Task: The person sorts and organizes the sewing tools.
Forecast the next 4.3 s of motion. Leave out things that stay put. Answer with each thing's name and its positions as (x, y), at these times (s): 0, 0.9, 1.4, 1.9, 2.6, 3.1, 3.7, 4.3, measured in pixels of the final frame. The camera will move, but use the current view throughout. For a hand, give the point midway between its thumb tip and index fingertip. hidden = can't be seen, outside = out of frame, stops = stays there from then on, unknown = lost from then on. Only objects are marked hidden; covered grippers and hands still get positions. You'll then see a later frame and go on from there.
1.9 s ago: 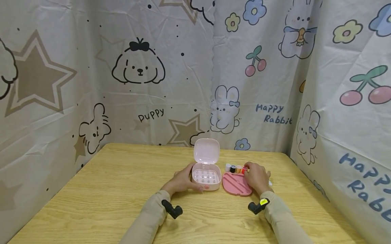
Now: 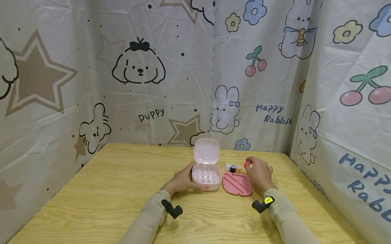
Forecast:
red thread spool: (247, 165) (235, 160) (226, 160) (218, 162) (212, 166) (213, 167) (213, 171) (213, 171)
right hand: (245, 162) (234, 156) (224, 157) (216, 159) (210, 164) (211, 166) stops

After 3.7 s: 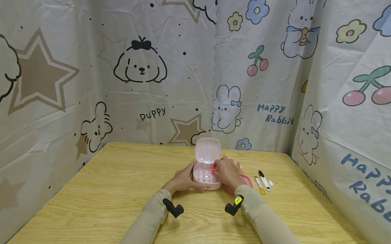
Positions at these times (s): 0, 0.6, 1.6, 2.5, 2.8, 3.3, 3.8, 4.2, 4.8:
right hand: (213, 168) (212, 168) (214, 167) (221, 160) (228, 159) (237, 160) (238, 163) stops

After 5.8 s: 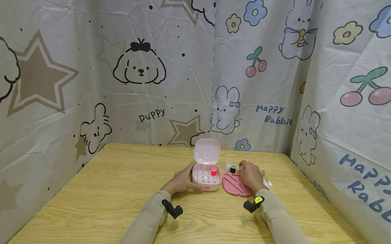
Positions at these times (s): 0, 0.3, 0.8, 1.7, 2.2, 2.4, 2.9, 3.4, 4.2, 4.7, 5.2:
orange thread spool: (241, 169) (241, 168) (242, 167) (234, 163) (225, 162) (221, 162) (212, 165) (209, 168) stops
right hand: (238, 167) (238, 166) (239, 165) (232, 162) (222, 161) (219, 161) (210, 164) (208, 165) (207, 168) stops

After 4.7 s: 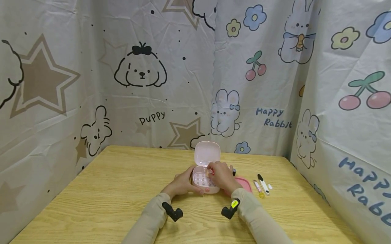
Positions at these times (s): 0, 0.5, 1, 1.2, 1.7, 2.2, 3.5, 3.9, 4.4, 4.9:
right hand: (207, 171) (207, 172) (207, 172) (207, 172) (207, 172) (207, 170) (224, 164) (229, 165) (232, 167) (232, 169)

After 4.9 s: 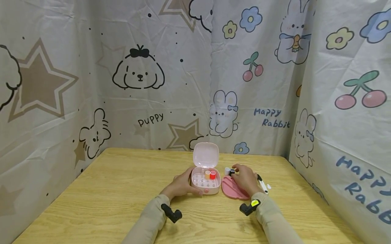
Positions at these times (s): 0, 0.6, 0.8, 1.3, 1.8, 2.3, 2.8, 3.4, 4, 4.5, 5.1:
black thread spool: (232, 172) (232, 173) (232, 172) (232, 172) (233, 172) (234, 169) (231, 166) (224, 166) (215, 165) (206, 168) (202, 169)
right hand: (231, 170) (230, 170) (230, 170) (230, 170) (232, 169) (233, 167) (229, 164) (222, 164) (213, 163) (205, 166) (201, 168)

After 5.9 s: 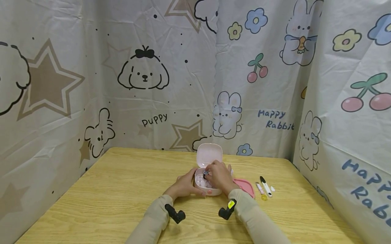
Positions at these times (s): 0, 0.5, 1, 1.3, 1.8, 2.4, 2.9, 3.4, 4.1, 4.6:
right hand: (205, 173) (205, 173) (205, 174) (205, 173) (205, 170) (221, 159) (228, 159) (231, 164) (230, 168) (229, 168)

